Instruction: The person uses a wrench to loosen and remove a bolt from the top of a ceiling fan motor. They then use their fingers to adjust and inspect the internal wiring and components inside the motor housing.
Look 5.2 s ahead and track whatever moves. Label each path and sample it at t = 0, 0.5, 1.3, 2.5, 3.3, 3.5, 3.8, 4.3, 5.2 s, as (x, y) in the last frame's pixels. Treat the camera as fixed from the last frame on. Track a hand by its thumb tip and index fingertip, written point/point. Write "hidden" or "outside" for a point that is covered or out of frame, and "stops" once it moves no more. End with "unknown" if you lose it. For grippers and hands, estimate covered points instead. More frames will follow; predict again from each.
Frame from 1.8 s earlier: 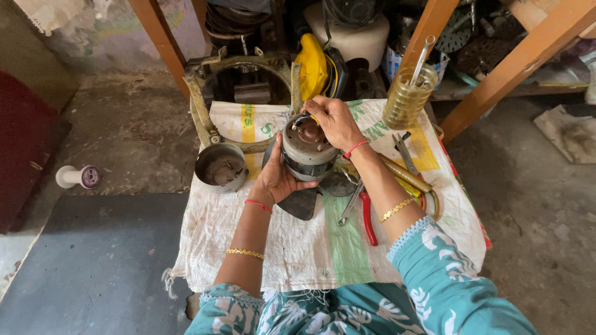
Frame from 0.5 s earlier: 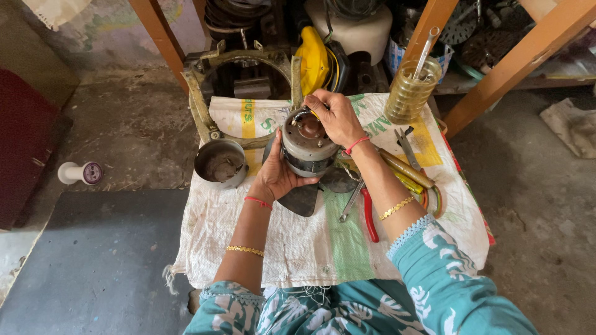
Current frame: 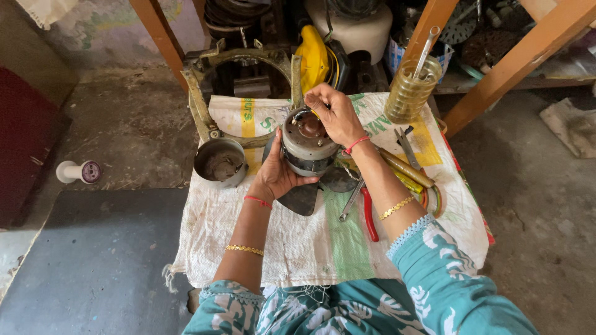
right hand: (306, 96)/(309, 99) (305, 97)/(318, 113) (309, 159)/(318, 142) stops

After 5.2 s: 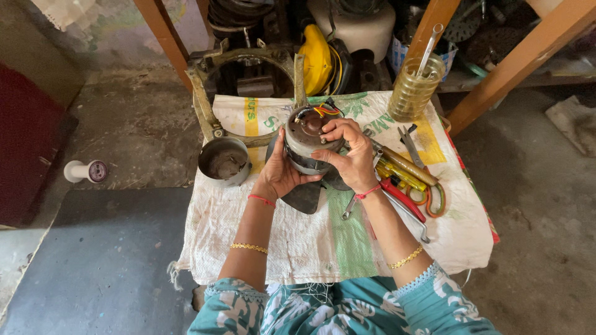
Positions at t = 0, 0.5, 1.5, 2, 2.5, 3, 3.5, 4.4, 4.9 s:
right hand: (311, 155)/(325, 142) (354, 74)/(325, 80) (313, 82)/(312, 102) (309, 95)/(311, 98) (317, 80)/(307, 101) (317, 87)/(309, 100) (321, 84)/(316, 102) (318, 156)/(326, 142) (317, 156)/(323, 141)

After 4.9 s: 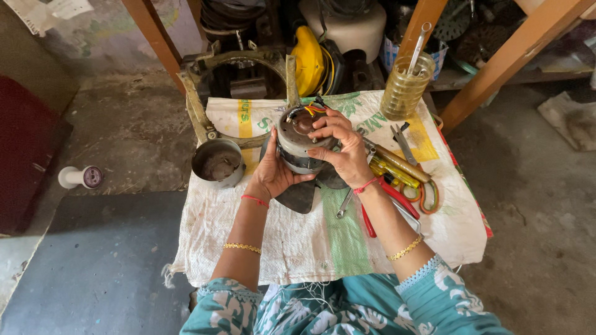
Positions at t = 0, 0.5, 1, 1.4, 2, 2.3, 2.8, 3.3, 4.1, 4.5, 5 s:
right hand: (308, 156)/(313, 140) (307, 155)/(320, 142) (308, 154)/(321, 141) (304, 80)/(306, 95) (293, 85)/(301, 100) (294, 83)/(307, 102) (291, 88)/(310, 105) (289, 86)/(305, 104) (292, 87)/(306, 106) (310, 143)/(313, 130) (309, 156)/(320, 139)

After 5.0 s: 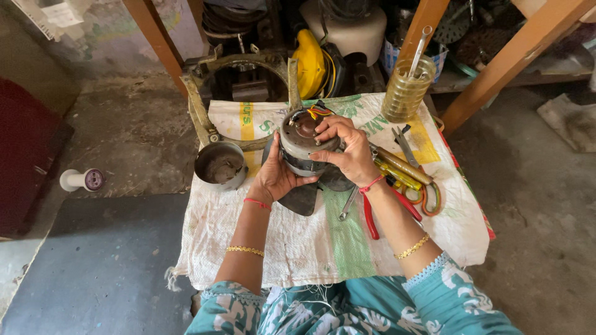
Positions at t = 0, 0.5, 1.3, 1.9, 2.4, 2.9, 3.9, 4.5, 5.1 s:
right hand: (311, 159)/(322, 142) (310, 159)/(321, 143) (311, 158)/(326, 146) (317, 148)/(318, 142) (318, 148)/(318, 141) (313, 144)/(319, 140) (304, 110)/(303, 106) (299, 111)/(301, 105) (300, 112)/(311, 105)

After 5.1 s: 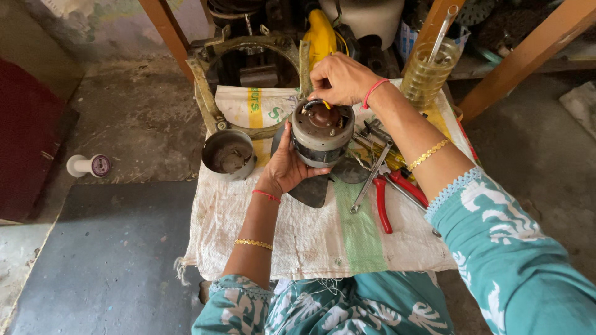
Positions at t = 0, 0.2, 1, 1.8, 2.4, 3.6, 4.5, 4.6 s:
right hand: (313, 100)/(325, 93) (313, 99)/(320, 92) (315, 99)/(315, 95) (317, 98)/(318, 93) (313, 100)/(313, 93) (315, 99)/(319, 93) (378, 155)/(387, 155) (377, 154)/(387, 156)

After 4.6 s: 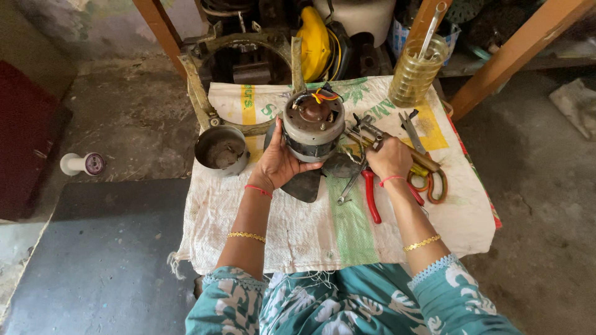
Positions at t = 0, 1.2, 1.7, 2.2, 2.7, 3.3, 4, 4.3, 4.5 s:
silver ring wrench: (359, 170) (373, 107) (350, 145) (375, 116) (366, 137) (378, 147) (365, 192) (360, 165) (375, 124)
right hand: (369, 148)/(378, 150) (340, 125)/(336, 116) (334, 137)/(334, 132) (344, 126)/(338, 119) (333, 132)/(333, 129) (390, 127)/(392, 125) (361, 213)/(357, 208) (365, 173)/(364, 167) (364, 128)/(371, 123)

